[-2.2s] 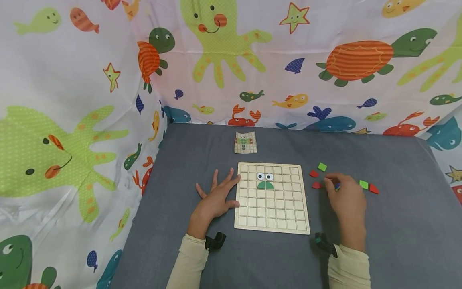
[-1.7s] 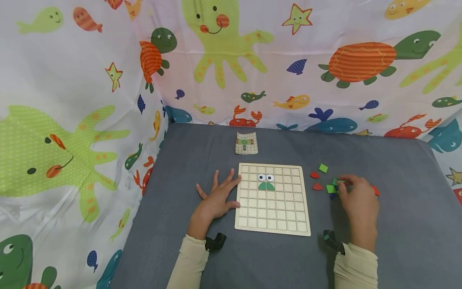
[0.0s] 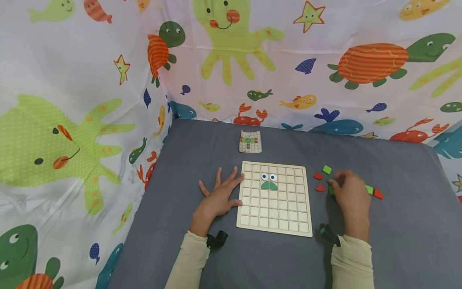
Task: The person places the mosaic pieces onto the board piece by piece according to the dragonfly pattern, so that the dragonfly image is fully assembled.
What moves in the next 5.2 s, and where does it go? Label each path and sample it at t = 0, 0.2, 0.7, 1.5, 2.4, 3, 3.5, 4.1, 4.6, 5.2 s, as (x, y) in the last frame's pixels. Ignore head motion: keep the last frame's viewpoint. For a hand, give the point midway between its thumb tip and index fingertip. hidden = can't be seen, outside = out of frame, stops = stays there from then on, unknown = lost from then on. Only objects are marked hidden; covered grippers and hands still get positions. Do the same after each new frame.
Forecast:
dark green quarter-circle tile: (333, 178) (324, 178) (300, 177) (272, 187) (266, 192) stops
right hand: (333, 179) (329, 177) (304, 179) (275, 190) (269, 192) (270, 192) (269, 193) (267, 194) (271, 193) (290, 190)

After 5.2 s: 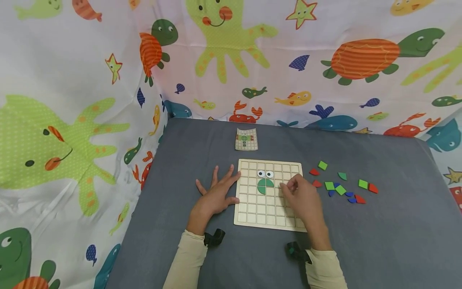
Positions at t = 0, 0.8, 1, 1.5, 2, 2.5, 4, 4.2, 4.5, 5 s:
dark green quarter-circle tile: (342, 175) (343, 176) (343, 176) (342, 175) (334, 174) (328, 172) (309, 177) (302, 179) (287, 185) (271, 190)
right hand: (286, 187) (333, 175) (339, 174) (341, 174) (334, 173) (328, 172) (311, 177) (304, 178) (289, 183) (274, 190)

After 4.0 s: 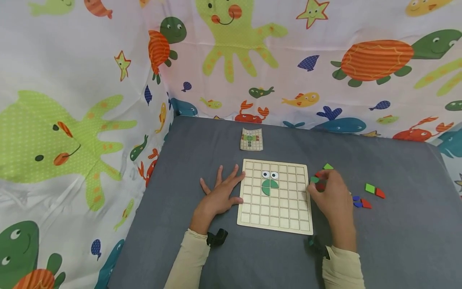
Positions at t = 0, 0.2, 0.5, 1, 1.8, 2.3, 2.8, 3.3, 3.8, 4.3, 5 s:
dark green quarter-circle tile: (315, 179) (307, 181) (292, 186) (276, 191) stops
right hand: (317, 179) (310, 180) (294, 185) (278, 192) (277, 191) (276, 191) (276, 191) (276, 191) (276, 191) (275, 191) (289, 185)

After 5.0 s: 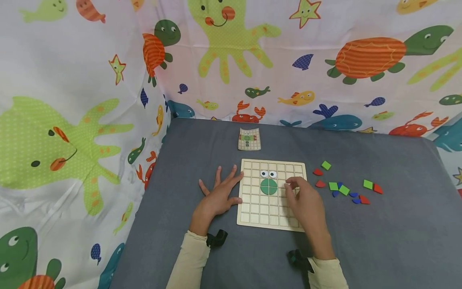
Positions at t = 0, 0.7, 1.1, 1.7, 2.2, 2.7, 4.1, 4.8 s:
light green square tile: (326, 165) (326, 165) (326, 165) (326, 165) (324, 165) (310, 162) (256, 180) (255, 181)
right hand: (287, 184) (325, 177) (336, 169) (329, 167) (325, 166) (311, 162) (256, 182) (255, 183)

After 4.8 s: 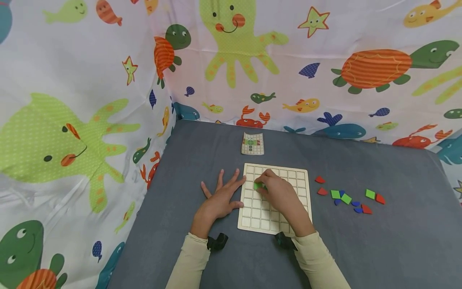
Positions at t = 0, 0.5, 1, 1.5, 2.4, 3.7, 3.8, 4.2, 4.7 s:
red quarter-circle tile: (319, 180) (319, 180) (319, 180) (319, 180) (318, 180) (282, 176) (276, 177) (259, 182) (250, 184)
right hand: (258, 187) (259, 187) (264, 179) (281, 175) (318, 180) (284, 174) (279, 175) (261, 180) (251, 182)

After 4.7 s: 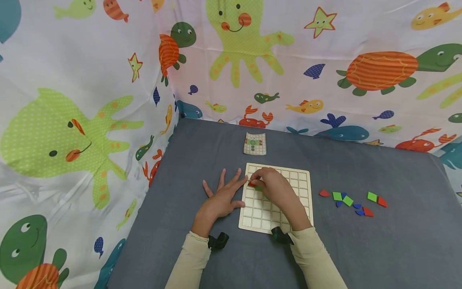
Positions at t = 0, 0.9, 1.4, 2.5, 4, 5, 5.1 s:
right hand: (253, 182) (252, 183) (250, 187) (257, 184) (348, 197) stops

